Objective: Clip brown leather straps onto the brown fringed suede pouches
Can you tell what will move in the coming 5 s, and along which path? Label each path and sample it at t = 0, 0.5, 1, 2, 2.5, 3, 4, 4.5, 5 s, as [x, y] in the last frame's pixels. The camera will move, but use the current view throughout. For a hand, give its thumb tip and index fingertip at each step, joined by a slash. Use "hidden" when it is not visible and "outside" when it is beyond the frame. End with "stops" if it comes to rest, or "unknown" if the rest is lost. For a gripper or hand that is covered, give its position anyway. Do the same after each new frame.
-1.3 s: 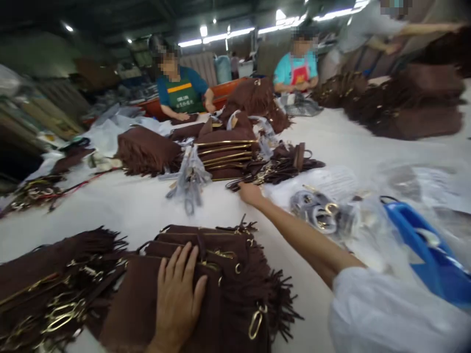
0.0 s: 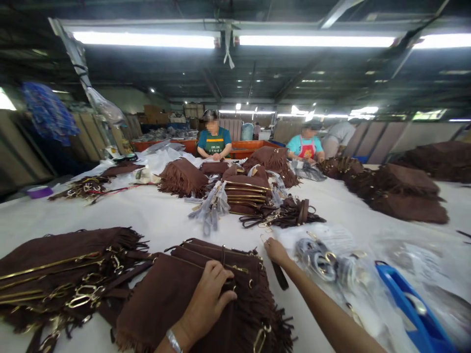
brown leather strap with gold clasp: [277, 270] [288, 308] [268, 318] [270, 323] [270, 321] [267, 326] outside stops
brown leather strap with gold clasp: hidden hidden hidden hidden hidden hidden hidden [250, 219] [260, 244]
left hand: [236, 291]/[236, 280] [231, 298]/[237, 283] [233, 295]/[233, 292] [229, 292]/[235, 296] [230, 290]/[235, 294] [231, 290]/[234, 295] [242, 283]/[254, 274] [247, 281]/[247, 281] [248, 283]/[251, 282]
right hand: [261, 241]/[263, 244] [260, 268]/[252, 273] [240, 289]/[241, 295] [241, 302]/[245, 304] [242, 303]/[245, 303] [239, 302]/[242, 303] [259, 287]/[256, 284] [258, 226]/[253, 218] [270, 250]/[261, 252]

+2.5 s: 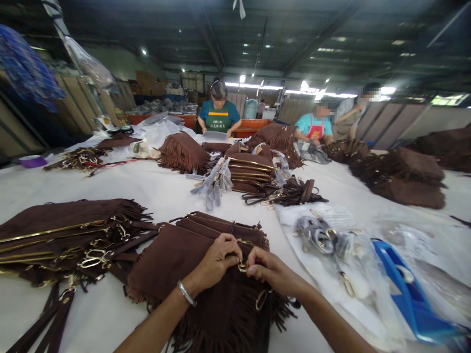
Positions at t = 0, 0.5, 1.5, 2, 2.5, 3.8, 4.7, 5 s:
brown leather strap with gold clasp: [272, 285] [269, 289] [254, 309] stops
brown leather strap with gold clasp: hidden hidden hidden [254, 197] [263, 221] [318, 289] [293, 295] [289, 293]
left hand: [237, 259]/[241, 262] [238, 259]/[241, 263] [248, 253]/[260, 246] [251, 252]/[251, 252] [253, 254]/[255, 253] [254, 262]/[255, 259] [257, 259]/[257, 259] [258, 258]/[257, 256]
right hand: [249, 270]/[252, 270] [245, 269]/[249, 270] [264, 257]/[261, 254] [262, 205]/[256, 196] [272, 226]/[264, 228] [284, 247]/[284, 258] [268, 253]/[262, 256] [266, 248]/[262, 254]

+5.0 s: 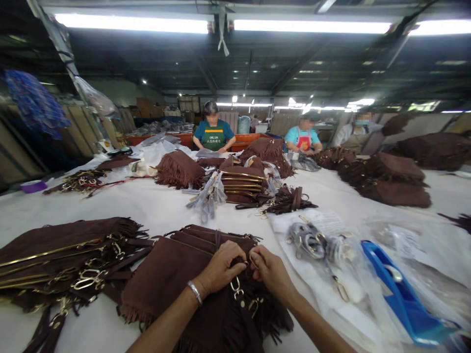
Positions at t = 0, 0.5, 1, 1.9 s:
brown leather strap with gold clasp: [277, 297] [268, 308] [264, 306] [268, 274]
left hand: [247, 264]/[246, 263] [247, 263]/[247, 266] [246, 259]/[245, 267] [248, 251]/[249, 245]
right hand: [254, 254]/[251, 261] [253, 256]/[250, 253] [253, 259]/[248, 256] [263, 253]/[260, 247]

